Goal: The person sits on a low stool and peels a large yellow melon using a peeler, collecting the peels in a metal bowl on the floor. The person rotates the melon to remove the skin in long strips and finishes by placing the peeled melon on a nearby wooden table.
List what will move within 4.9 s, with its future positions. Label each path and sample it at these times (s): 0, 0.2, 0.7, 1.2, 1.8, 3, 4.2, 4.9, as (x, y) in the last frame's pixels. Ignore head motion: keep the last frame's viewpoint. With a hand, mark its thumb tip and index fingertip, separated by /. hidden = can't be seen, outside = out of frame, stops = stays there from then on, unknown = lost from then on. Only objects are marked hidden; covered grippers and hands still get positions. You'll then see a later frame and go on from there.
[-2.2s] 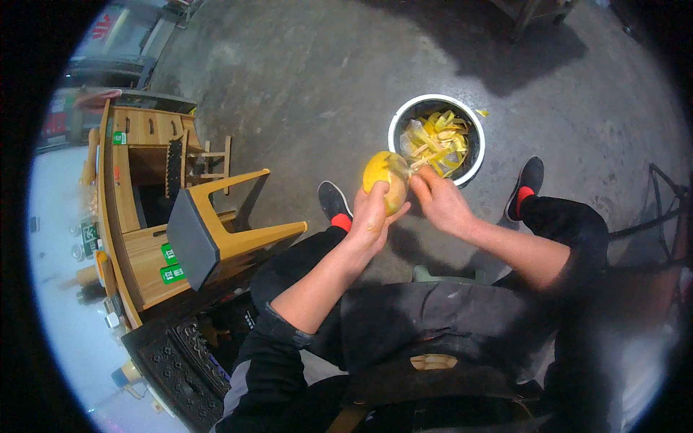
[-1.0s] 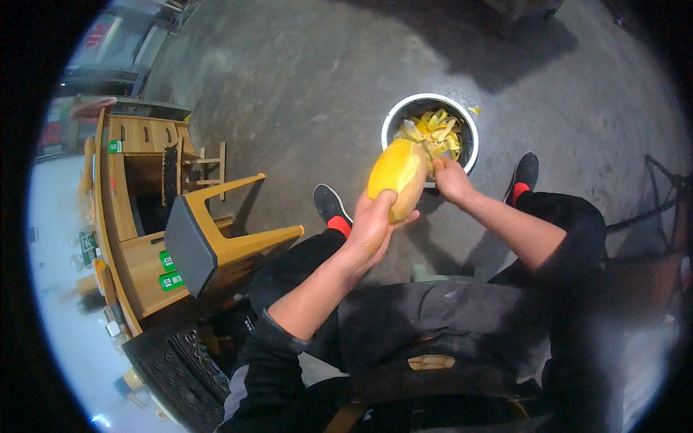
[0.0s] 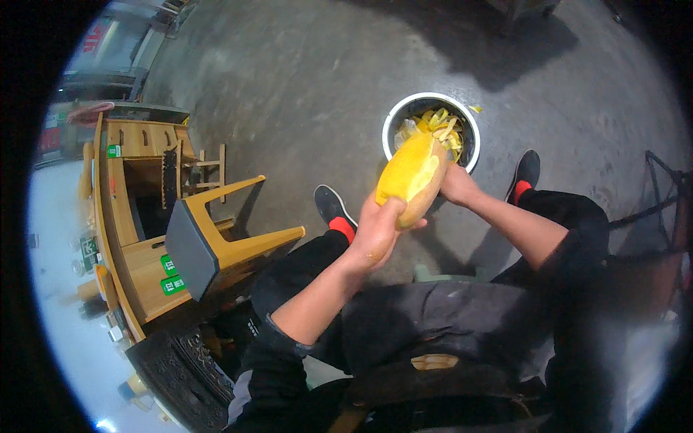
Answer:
large yellow melon: (413, 179) (399, 181) (388, 174) (398, 182) (389, 178) (399, 184) (385, 183) (394, 184)
metal peeler: (433, 149) (433, 147) (399, 179) (431, 158) (409, 165) (417, 160) (428, 152) (429, 149)
left hand: (401, 201)/(407, 177) (396, 196)/(402, 178) (390, 189)/(393, 176) (391, 201)/(399, 180) (389, 191)/(392, 179) (397, 201)/(402, 187) (380, 195)/(388, 182) (375, 201)/(383, 183)
right hand: (432, 165)/(435, 172) (436, 154)/(432, 173) (411, 190)/(420, 189) (431, 158)/(432, 175) (421, 175)/(429, 176) (426, 174)/(434, 175) (432, 165)/(435, 177) (438, 158)/(444, 170)

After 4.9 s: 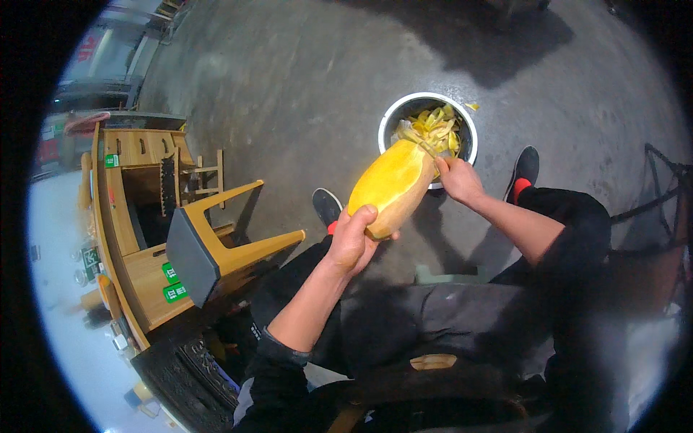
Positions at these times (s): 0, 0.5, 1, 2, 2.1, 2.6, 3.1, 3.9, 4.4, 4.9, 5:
large yellow melon: (391, 187) (382, 186) (386, 187) (387, 189) (386, 189) (399, 193) (386, 186) (386, 211) stops
metal peeler: (427, 149) (387, 201) (427, 168) (428, 154) (415, 163) (420, 150) (425, 137) (405, 131) (408, 149) (405, 169) (404, 179)
left hand: (372, 206)/(380, 186) (367, 199)/(377, 186) (365, 199)/(377, 184) (370, 199)/(383, 184) (371, 199)/(383, 184) (377, 204)/(389, 190) (362, 197)/(378, 179) (362, 187)/(412, 175) (356, 187)/(405, 174) (364, 185)/(404, 176) (364, 184)/(403, 176)
right hand: (435, 159)/(442, 170) (404, 207)/(416, 207) (426, 168)/(433, 178) (430, 166)/(432, 178) (423, 180)/(427, 189) (432, 167)/(437, 179) (420, 153)/(427, 172) (408, 168)/(409, 164) (403, 168)/(399, 172) (419, 177)/(427, 172) (420, 191)/(429, 185)

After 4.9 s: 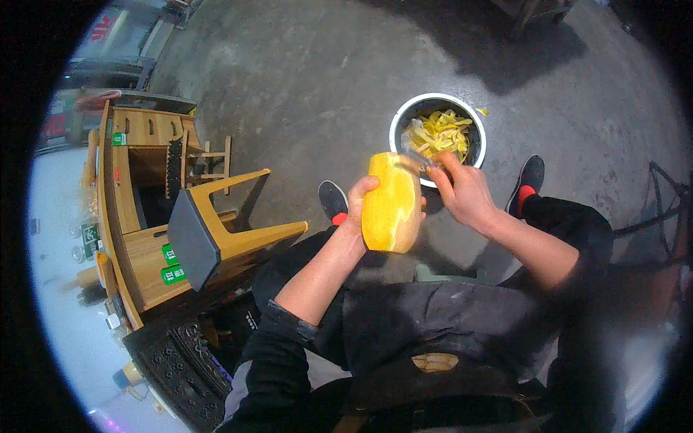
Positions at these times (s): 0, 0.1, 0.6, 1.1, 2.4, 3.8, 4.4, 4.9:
large yellow melon: (392, 202) (392, 201) (401, 208) (397, 205) (406, 204) (400, 201) (398, 193) (395, 187)
metal peeler: (415, 165) (413, 174) (418, 167) (439, 148) (436, 158) (433, 159) (455, 161) (406, 197)
left hand: (374, 177)/(413, 172) (374, 177)/(411, 172) (388, 179)/(425, 185) (385, 177)/(422, 182) (396, 174)/(429, 180) (392, 172)/(420, 178) (385, 161)/(420, 170) (380, 153)/(409, 156)
right hand: (427, 174)/(435, 170) (428, 187)/(437, 182) (434, 178)/(443, 177) (445, 160)/(452, 163) (448, 166)/(456, 166) (442, 164)/(451, 164) (458, 164)/(455, 182) (425, 202)/(436, 198)

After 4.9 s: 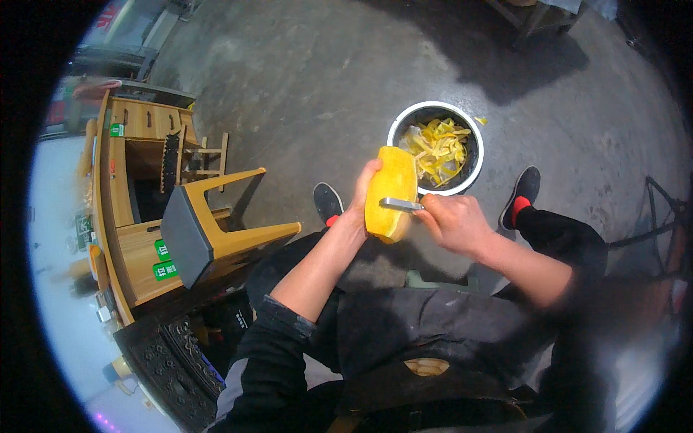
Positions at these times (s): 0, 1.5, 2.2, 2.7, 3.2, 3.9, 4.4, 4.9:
large yellow melon: (391, 194) (385, 190) (393, 200) (386, 194) (401, 207) (386, 200) (384, 206) (388, 211)
metal peeler: (402, 205) (394, 211) (422, 165) (395, 216) (432, 156) (403, 199) (433, 159) (431, 172)
left hand: (378, 159)/(406, 163) (364, 162)/(400, 163) (373, 168)/(413, 173) (369, 166)/(410, 165) (382, 170)/(432, 178) (364, 169)/(407, 168) (368, 174)/(415, 180) (369, 177)/(420, 184)
right hand: (421, 210)/(431, 207) (414, 223)/(422, 219) (433, 175)/(440, 183) (416, 223)/(417, 207) (443, 165)/(447, 176) (422, 205)/(427, 200) (439, 172)/(442, 181) (440, 176)/(446, 186)

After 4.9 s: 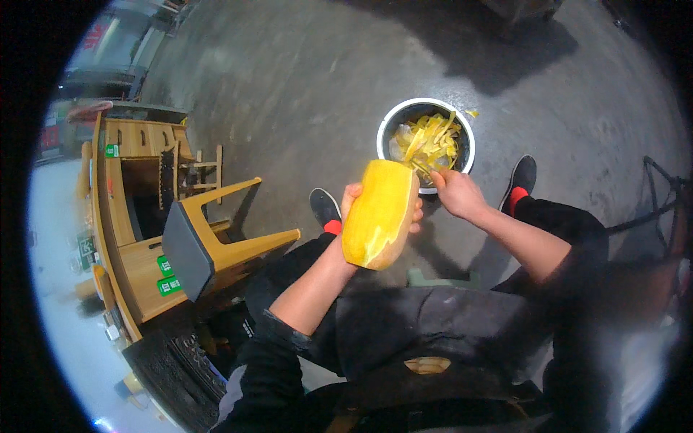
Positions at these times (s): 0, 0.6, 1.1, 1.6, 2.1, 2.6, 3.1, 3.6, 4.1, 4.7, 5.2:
large yellow melon: (380, 213) (376, 201) (377, 207) (374, 201) (380, 204) (375, 200) (383, 210) (379, 200) (378, 196) (378, 196) (379, 205)
metal peeler: (422, 170) (390, 207) (405, 168) (406, 175) (412, 161) (392, 203) (426, 156) (430, 158) (444, 166) (402, 187) (418, 156)
left hand: (358, 180)/(411, 183) (353, 173)/(396, 166) (356, 176)/(409, 179) (349, 176)/(400, 173) (357, 176)/(414, 178) (347, 173)/(398, 166) (361, 176)/(418, 182) (357, 172)/(409, 171) (358, 169)/(407, 167) (349, 170)/(395, 163) (359, 175)/(415, 176)
right hand: (432, 173)/(439, 183) (408, 216)/(411, 201) (417, 176)/(423, 178) (416, 193)/(421, 195) (426, 173)/(433, 180) (414, 206)/(416, 202) (433, 166)/(440, 175) (436, 171)/(434, 194) (444, 170)/(440, 189) (416, 202)/(423, 198) (428, 168)/(436, 175)

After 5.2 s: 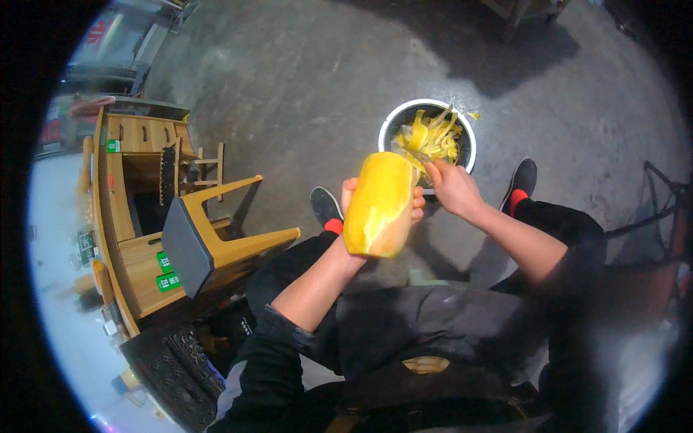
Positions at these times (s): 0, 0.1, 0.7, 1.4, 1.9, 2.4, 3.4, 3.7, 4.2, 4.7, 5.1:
large yellow melon: (380, 205) (383, 205) (380, 191) (387, 181) (388, 188) (383, 184) (388, 191) (388, 196) (395, 196) (392, 192) (387, 193)
metal peeler: (419, 157) (422, 163) (428, 171) (418, 182) (415, 192) (407, 190) (410, 174) (412, 171) (428, 153) (439, 177) (408, 186)
left hand: (360, 175)/(416, 176) (362, 175)/(417, 177) (351, 168)/(397, 157) (358, 165)/(396, 136) (363, 159)/(398, 144) (360, 159)/(398, 149) (362, 164)/(396, 157) (363, 167)/(404, 160) (370, 167)/(416, 159) (370, 165)/(410, 157) (364, 165)/(404, 159)
right hand: (429, 169)/(437, 176) (432, 165)/(439, 177) (422, 187)/(424, 202) (393, 232)/(417, 189) (397, 237)/(420, 182) (422, 203)/(429, 201) (425, 188)/(426, 181) (427, 183)/(430, 179) (435, 164)/(432, 181) (443, 176)/(437, 196) (424, 199)/(425, 187)

